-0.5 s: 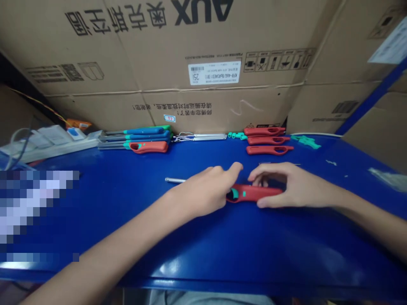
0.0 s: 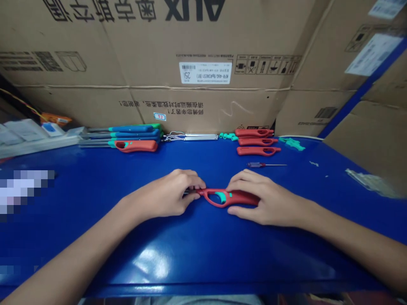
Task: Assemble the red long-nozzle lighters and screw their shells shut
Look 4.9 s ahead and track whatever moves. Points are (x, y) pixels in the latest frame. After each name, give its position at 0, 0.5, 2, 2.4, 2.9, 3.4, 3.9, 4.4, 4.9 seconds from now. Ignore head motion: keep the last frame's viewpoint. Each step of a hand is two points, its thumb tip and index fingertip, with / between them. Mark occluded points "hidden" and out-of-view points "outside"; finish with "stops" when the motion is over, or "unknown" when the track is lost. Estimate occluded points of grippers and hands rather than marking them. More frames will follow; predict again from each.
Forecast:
red long-nozzle lighter: (213, 196) (215, 195) (214, 193) (212, 191) (209, 189) (207, 190) (200, 194) (205, 195) (202, 196)
red lighter shell half: (230, 197) (230, 196) (230, 198) (225, 192) (220, 186) (221, 183) (256, 163) (260, 179) (260, 179)
left hand: (199, 193)/(206, 195) (206, 195)/(216, 194) (207, 193)/(211, 192) (203, 193)/(206, 191) (203, 193)/(205, 190) (205, 196)/(205, 191) (188, 195)/(190, 192) (223, 204)/(221, 195) (223, 201)/(220, 196)
right hand: (234, 209)/(228, 197) (228, 208)/(224, 208) (229, 205)/(229, 219) (212, 198)/(213, 193) (211, 192)/(212, 190) (211, 189)/(212, 187) (241, 169)/(238, 169) (231, 196)/(225, 193) (234, 191)/(229, 191)

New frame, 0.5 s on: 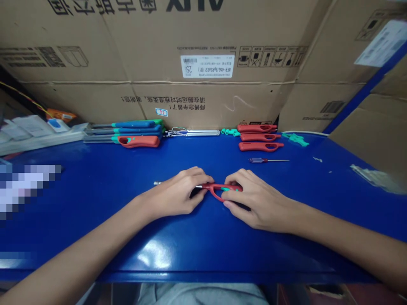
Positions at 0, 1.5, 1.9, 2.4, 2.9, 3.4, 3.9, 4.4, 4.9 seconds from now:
red long-nozzle lighter: (215, 190) (214, 187) (212, 186) (209, 184) (207, 185) (200, 189) (205, 189) (203, 191) (202, 191)
red lighter shell half: (230, 191) (230, 192) (226, 187) (220, 181) (222, 178) (257, 158) (259, 174) stops
left hand: (206, 190)/(216, 189) (207, 188)/(211, 187) (204, 187)/(206, 186) (203, 187)/(205, 185) (206, 190)/(205, 186) (189, 190)/(191, 186) (223, 198)/(221, 189) (223, 195)/(220, 191) (217, 188)/(216, 194)
right hand: (227, 202)/(224, 203) (228, 199)/(229, 212) (212, 192)/(213, 188) (211, 187)/(212, 185) (212, 183)/(212, 181) (241, 164)/(238, 165) (230, 191)/(225, 188) (234, 186)/(229, 186) (234, 189)/(231, 189)

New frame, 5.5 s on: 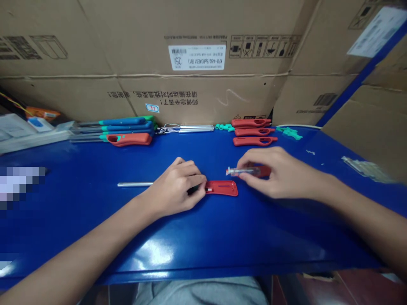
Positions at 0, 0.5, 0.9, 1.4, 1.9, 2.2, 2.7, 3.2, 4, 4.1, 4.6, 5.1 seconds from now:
clear lighter fuel tank: (242, 171) (330, 171) (334, 172) stops
clear lighter fuel tank: hidden hidden (362, 163) (284, 156) (219, 172) (222, 174) (222, 174) (221, 176) (220, 177) (220, 176) stops
right hand: (243, 173)/(240, 174) (327, 168)/(329, 172) (354, 166)/(362, 168) (287, 155)/(281, 161) (224, 174)/(223, 173) (227, 178)/(223, 174) (227, 178)/(222, 175) (225, 172)/(225, 181) (223, 171)/(222, 179) (223, 170)/(223, 179) (222, 170)/(224, 181) (221, 171)/(219, 180)

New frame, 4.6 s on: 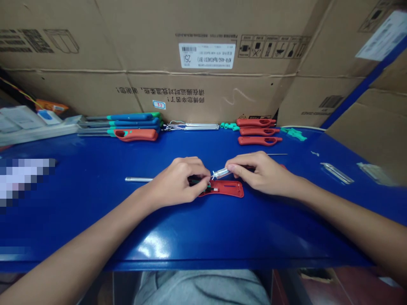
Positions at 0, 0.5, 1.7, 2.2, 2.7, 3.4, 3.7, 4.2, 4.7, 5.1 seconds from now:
clear lighter fuel tank: (224, 172) (223, 173) (222, 174) (226, 180) (225, 183) (224, 181) stops
left hand: (206, 180)/(210, 185) (206, 180)/(210, 186) (206, 179)/(210, 184) (208, 182)/(213, 186) (210, 193)/(210, 185) (211, 190)/(209, 181) (211, 187)/(208, 179) (213, 187)/(210, 179) (210, 178)/(212, 181) (211, 179)/(213, 181)
right hand: (228, 167)/(230, 178) (227, 168)/(224, 177) (227, 170)/(224, 178) (228, 182)/(232, 185) (229, 185)/(230, 187) (229, 183)/(225, 183) (228, 183)/(226, 181) (227, 179)/(228, 178) stops

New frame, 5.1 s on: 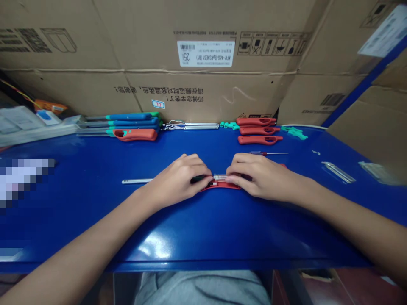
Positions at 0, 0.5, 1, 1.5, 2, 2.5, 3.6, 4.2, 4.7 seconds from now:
left hand: (211, 178)/(212, 180) (212, 177)/(209, 180) (210, 179)/(210, 182) (211, 188)/(211, 183) (212, 188)/(211, 183) (213, 188)/(214, 183) (192, 179)/(190, 174) (194, 176)/(197, 178) (201, 175)/(203, 177)
right hand: (225, 179)/(227, 180) (225, 180)/(225, 181) (224, 181)/(223, 181) (231, 181)/(218, 180) (230, 179)/(226, 183) (235, 181)/(227, 184) (233, 192)/(239, 185) (231, 188)/(239, 185) (231, 187)/(238, 185)

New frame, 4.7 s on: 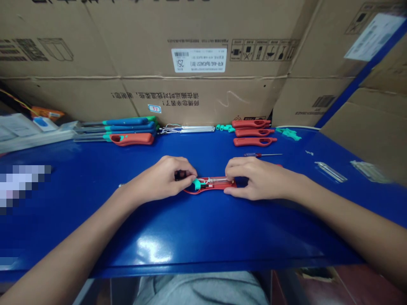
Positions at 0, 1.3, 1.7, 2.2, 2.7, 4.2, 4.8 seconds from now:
red long-nozzle lighter: (194, 186) (193, 186) (192, 188) (195, 181) (195, 180) (202, 184) (202, 185)
clear lighter fuel tank: (219, 180) (220, 180) (219, 180) (223, 177) (223, 176) (228, 180) (227, 182)
left hand: (197, 178)/(199, 180) (181, 181)/(190, 184) (180, 183)/(187, 187) (184, 187)/(187, 186) (189, 185)/(191, 177) (201, 192)/(197, 183) (202, 192)/(199, 182)
right hand: (226, 190)/(233, 188) (227, 189)/(233, 187) (226, 191)/(232, 187) (230, 185)/(239, 185) (231, 186)/(235, 183) (212, 201)/(211, 185) (210, 197)/(213, 189)

